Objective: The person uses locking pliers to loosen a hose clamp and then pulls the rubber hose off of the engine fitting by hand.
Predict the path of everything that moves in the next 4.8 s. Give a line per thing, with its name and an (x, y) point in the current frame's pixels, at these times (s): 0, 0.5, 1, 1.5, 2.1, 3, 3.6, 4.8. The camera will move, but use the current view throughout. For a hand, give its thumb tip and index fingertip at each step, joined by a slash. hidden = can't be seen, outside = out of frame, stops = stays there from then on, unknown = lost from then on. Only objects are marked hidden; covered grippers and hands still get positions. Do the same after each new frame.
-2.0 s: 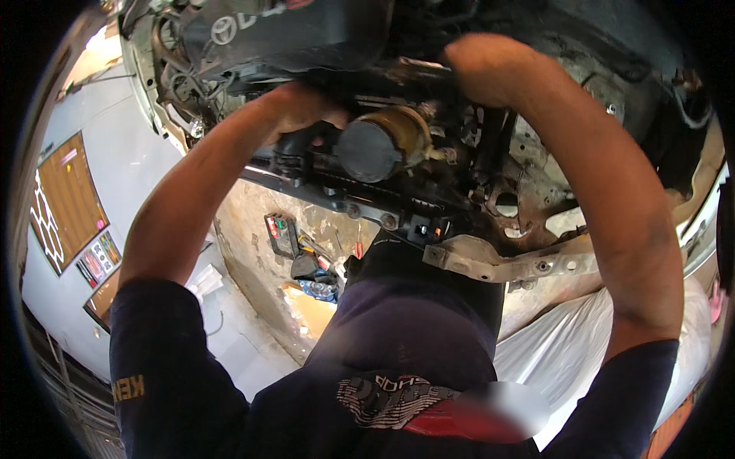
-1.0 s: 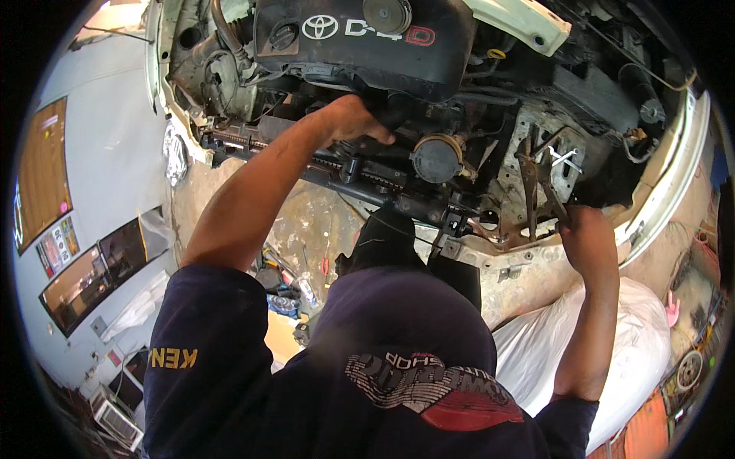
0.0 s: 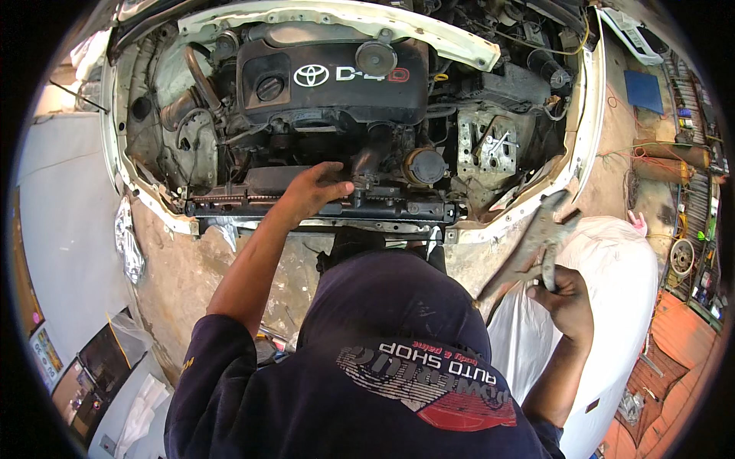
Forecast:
locking pliers with yellow-tipped handle: (535, 250) (546, 314) (555, 276) (517, 207) (505, 187) (457, 285) (408, 293) hidden
black rubber radiator hose: (374, 147) (375, 141) (388, 134) (397, 130) (405, 126) (360, 156) (336, 152) (355, 154)
left hand: (353, 187)/(342, 169) (376, 155)/(357, 156) (407, 149)/(404, 148) (416, 147)/(419, 145) (421, 139)/(427, 142) (386, 129)/(387, 129) (357, 148)/(346, 140) (361, 162)/(352, 147)
right hand: (528, 294)/(529, 284) (527, 361)/(538, 340) (548, 333)/(556, 322) (537, 276)/(555, 265) (536, 243)/(539, 231) (470, 320)/(469, 307) (422, 315)/(423, 315) (448, 324)/(429, 318)

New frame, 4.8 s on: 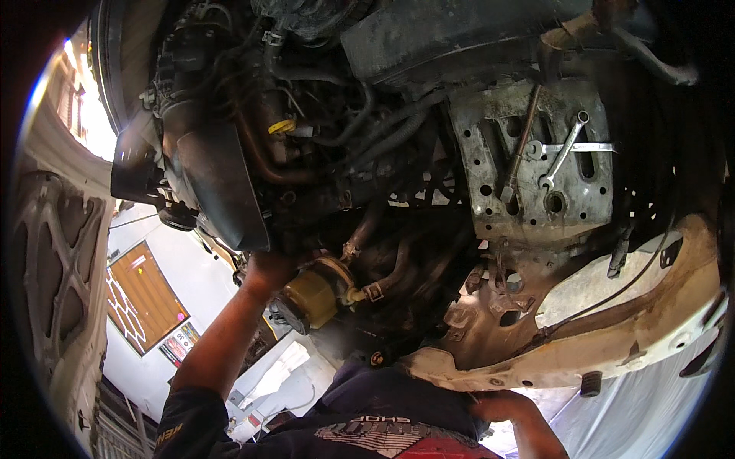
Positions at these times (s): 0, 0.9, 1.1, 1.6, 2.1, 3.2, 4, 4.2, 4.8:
locking pliers with yellow-tipped handle: hidden (490, 401) (484, 423) (379, 204) (378, 201) (357, 204) (334, 215) (330, 224) (318, 238)
black rubber radiator hose: (281, 262) (283, 272) (285, 267) (300, 244) (296, 246) (296, 242) (307, 231) (304, 230) (291, 226)
left hand: (312, 252)/(302, 233) (304, 262)/(304, 247) (314, 254)/(312, 238) (317, 256)/(311, 229) (308, 266)/(309, 244) (306, 254)/(308, 236) (308, 243)/(307, 240) (301, 243)/(303, 238) (315, 222)/(305, 211)
right hand: (467, 409)/(459, 391) (486, 419)/(480, 389) outside/(489, 414) (428, 247)/(416, 215) (371, 183)/(381, 187) (360, 239)/(375, 229) (361, 237)/(365, 225) (355, 244)/(372, 229) (337, 253)/(345, 243)

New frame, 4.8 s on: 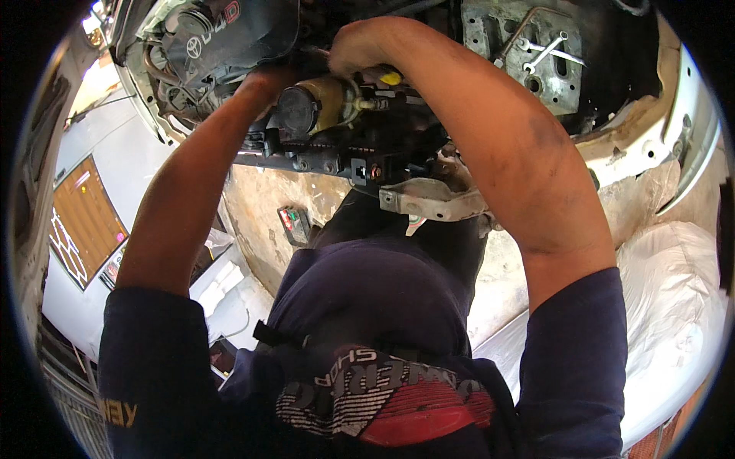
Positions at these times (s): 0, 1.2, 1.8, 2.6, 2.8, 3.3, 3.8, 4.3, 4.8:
locking pliers with yellow-tipped handle: (333, 60) (344, 60) (343, 54) (386, 37) (390, 36) (378, 29) (380, 24) (392, 32) (389, 39)
black rubber radiator hose: (281, 78) (282, 73) (283, 86) (280, 82) (288, 79) (315, 70) (309, 74) (317, 72) (328, 72)
left hand: (309, 74)/(297, 69) (303, 74)/(285, 76) (294, 106)/(286, 86) (282, 93)/(303, 88) (295, 101)/(307, 84) (326, 80)/(328, 74) (329, 85)/(333, 80) (336, 83)/(336, 84) (338, 76)/(338, 73)
right hand: (349, 73)/(353, 73) (341, 66)/(337, 69) (361, 67)/(370, 65) (419, 46)/(402, 37) (419, 46)/(405, 36) (409, 42)/(415, 37) (405, 36)/(385, 22) (414, 49)/(391, 31) (403, 46)/(399, 33)

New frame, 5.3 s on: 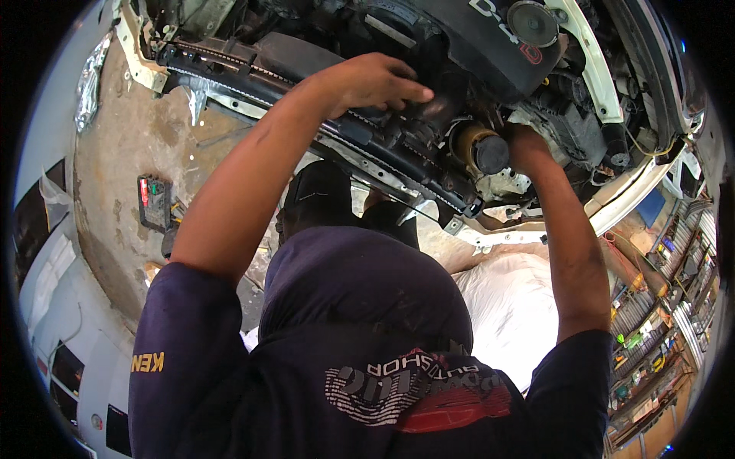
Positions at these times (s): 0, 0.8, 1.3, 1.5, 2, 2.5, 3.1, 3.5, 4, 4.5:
locking pliers with yellow-tipped handle: (491, 117) (500, 137) (517, 247) (452, 190) (457, 213) (472, 179) (463, 271) (460, 278) (504, 255) (549, 243)
left hand: (431, 101)/(412, 85) (434, 116)/(413, 96) (425, 210)/(434, 139) (445, 252)/(439, 210) (419, 266)/(430, 213) (425, 163)/(414, 87) (425, 270)/(442, 240) (426, 291)/(433, 232) (461, 246)/(476, 197) (487, 228)/(487, 175)
right hand: (508, 145)/(502, 133) (532, 149)/(530, 142) (504, 297)/(505, 285) (436, 263)/(434, 248) (443, 267)/(445, 197) (483, 229)/(465, 168) (488, 305)/(479, 273) (506, 330)/(484, 317) (534, 320)/(503, 321) (584, 312)/(571, 298)

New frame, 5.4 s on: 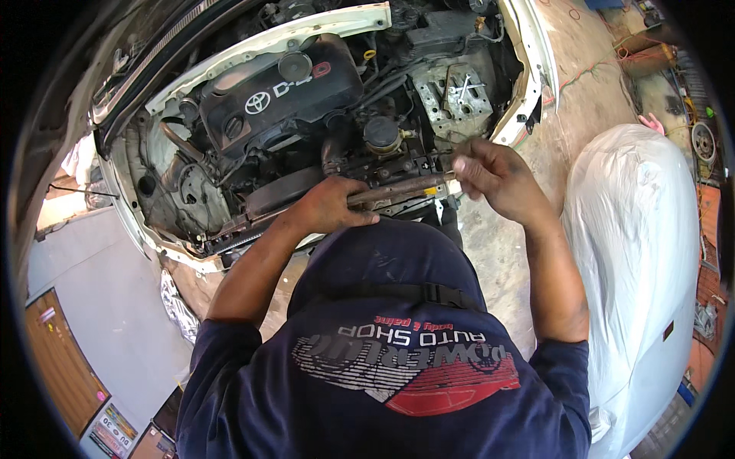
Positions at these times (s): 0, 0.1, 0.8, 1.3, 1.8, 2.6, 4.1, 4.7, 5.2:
locking pliers with yellow-tipped handle: (393, 192) (389, 192) (400, 196) (388, 152) (387, 151) (336, 130) (301, 144) (292, 141) (302, 140)
left hand: (375, 220)/(365, 194) (374, 225)/(366, 200) (380, 222)/(370, 195) (320, 164)/(302, 132) (351, 184)/(324, 159) (342, 171)/(315, 115) (330, 148)/(328, 135) (332, 162)/(333, 152) (337, 155)/(334, 136)
right hand: (447, 168)/(448, 162) (449, 178)/(455, 174) (435, 222)/(404, 176) (413, 174)/(397, 170) (417, 166)/(398, 159) (361, 124)/(337, 128) (327, 128)/(266, 118) (315, 127)/(261, 114) (345, 121)/(296, 117)

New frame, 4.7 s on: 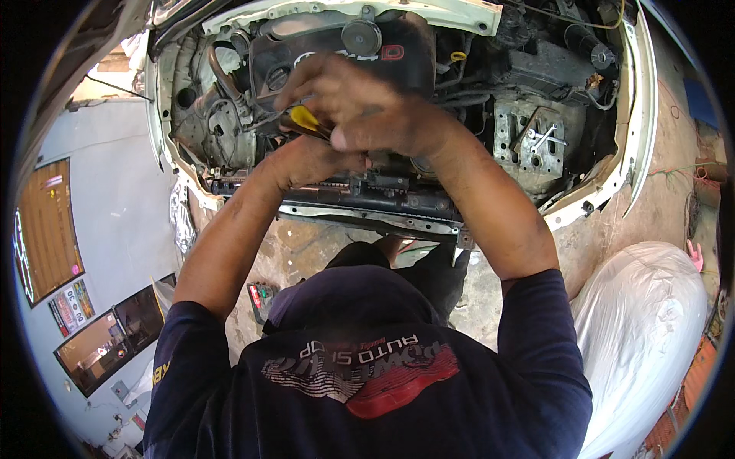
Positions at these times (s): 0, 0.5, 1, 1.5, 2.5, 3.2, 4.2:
locking pliers with yellow-tipped handle: (322, 129) (332, 132) (333, 134) (336, 142) (337, 141) (368, 138) (373, 158)
left hand: (364, 164)/(371, 150) (371, 160)/(379, 135) (371, 162)/(380, 139) (375, 172)/(382, 144) (377, 170)/(387, 149) (381, 169)/(395, 147) (386, 174)/(396, 151)
right hand: (339, 136)/(288, 87) (381, 143)/(328, 107) (373, 141)/(320, 103) (392, 162)/(311, 112) (390, 166)/(311, 95) (384, 133)/(321, 83) (416, 182)/(330, 134)

